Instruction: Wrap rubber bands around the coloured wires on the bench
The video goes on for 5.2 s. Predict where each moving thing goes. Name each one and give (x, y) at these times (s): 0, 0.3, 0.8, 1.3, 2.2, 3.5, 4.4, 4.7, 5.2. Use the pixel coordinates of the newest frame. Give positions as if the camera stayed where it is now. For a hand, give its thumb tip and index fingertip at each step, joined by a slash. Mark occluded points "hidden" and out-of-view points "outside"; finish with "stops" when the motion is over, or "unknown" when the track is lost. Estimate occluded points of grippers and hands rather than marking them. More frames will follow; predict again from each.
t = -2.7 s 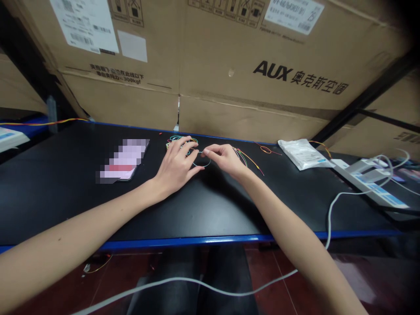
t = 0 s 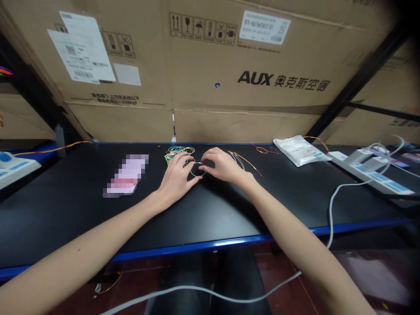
pale green wire loop: (198, 170) (198, 171) (197, 171) (199, 172) (199, 172) (199, 171) (206, 156) (215, 154) (225, 146)
right hand: (200, 168)/(201, 165) (200, 165)/(199, 168) (199, 167)/(199, 167) (198, 167)/(199, 172) (198, 167)/(201, 172) (199, 166)/(198, 171) (208, 150)/(205, 151) (216, 149)/(213, 146) (224, 143)/(219, 137)

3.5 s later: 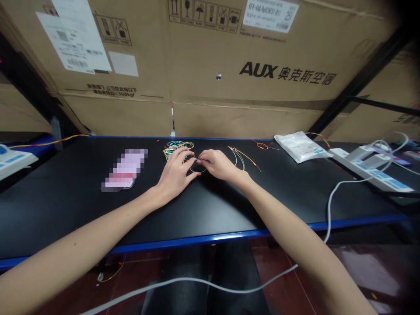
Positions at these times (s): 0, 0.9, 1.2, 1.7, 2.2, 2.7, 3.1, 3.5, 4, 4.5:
pale green wire loop: (198, 166) (205, 150) (214, 149) (225, 141) (218, 150) (218, 149) (211, 150) (216, 153) stops
left hand: (198, 172)/(198, 162) (196, 164)/(195, 155) (197, 166)/(196, 158) (197, 167)/(197, 158) (197, 169)/(198, 164) (197, 169)/(198, 164) (197, 170)/(198, 163) (198, 172)/(198, 164) (202, 181)/(201, 168) (202, 180)/(200, 167)
right hand: (198, 161)/(197, 166) (207, 145)/(204, 146) (215, 144)/(212, 141) (223, 138)/(219, 131) (219, 138)/(209, 136) (220, 133)/(216, 143) (219, 136)/(204, 141) (226, 136)/(204, 141) (229, 137)/(209, 141) (230, 137)/(218, 148)

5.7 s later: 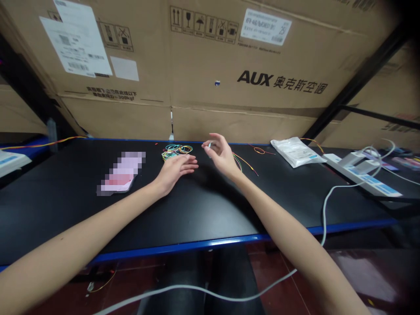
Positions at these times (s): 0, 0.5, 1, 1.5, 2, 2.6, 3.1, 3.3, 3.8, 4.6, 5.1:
pale green wire loop: (211, 145) (189, 165) (179, 167) (177, 169) (186, 171) (189, 170) (191, 163) (189, 162) hidden hidden hidden
left hand: (190, 156)/(196, 160) (185, 158)/(195, 159) (178, 159)/(188, 158) (176, 158)/(176, 164) (180, 153)/(195, 163) (188, 151)/(199, 163) (194, 170)/(193, 155) (192, 168)/(190, 154) (177, 156)/(171, 150) (178, 164)/(177, 157) (178, 162)/(172, 157)
right hand: (206, 148)/(209, 137) (187, 175)/(190, 144) (197, 158)/(194, 151) (224, 141)/(206, 147) (200, 151)/(194, 153) (193, 166)/(189, 165) (197, 159)/(197, 162) (196, 159)/(196, 161) (194, 165)/(191, 168) (202, 156)/(199, 158) (230, 145)/(227, 146)

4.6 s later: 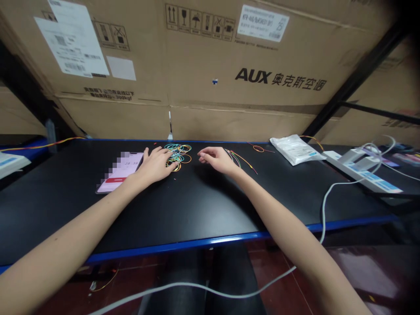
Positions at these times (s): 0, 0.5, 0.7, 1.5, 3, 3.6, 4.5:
white wire: (232, 160) (232, 160) (232, 160) (209, 158) (207, 155) (193, 159) (183, 155)
left hand: (177, 163)/(176, 157) (176, 161)/(171, 157) (186, 164)/(186, 157) (203, 201)/(209, 184) (195, 170)/(197, 172) (192, 159)/(193, 160) (174, 144)/(183, 149)
right hand: (201, 155)/(197, 157) (229, 144)/(226, 145) (231, 148)/(230, 150) (212, 156)/(211, 157) (209, 144)/(201, 146) (196, 162)/(187, 161) (201, 161)/(198, 166)

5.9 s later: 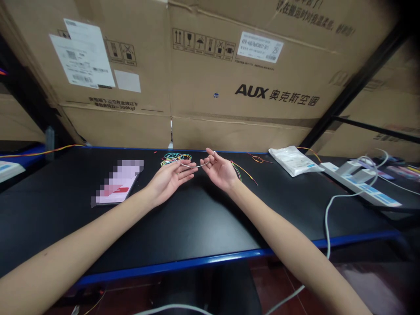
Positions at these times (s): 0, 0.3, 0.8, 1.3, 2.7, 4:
white wire: (199, 166) (198, 169) (192, 175) (194, 180) (204, 178) (192, 182)
left hand: (182, 163)/(190, 162) (182, 161)/(190, 161) (185, 161)/(191, 161) (189, 165)/(192, 170) (197, 172)/(198, 173) (187, 174)/(192, 174)
right hand: (213, 153)/(210, 149) (212, 154)/(209, 149) (204, 160)/(199, 157) (201, 162)/(195, 161) (204, 158)/(203, 155) (195, 165)/(195, 165)

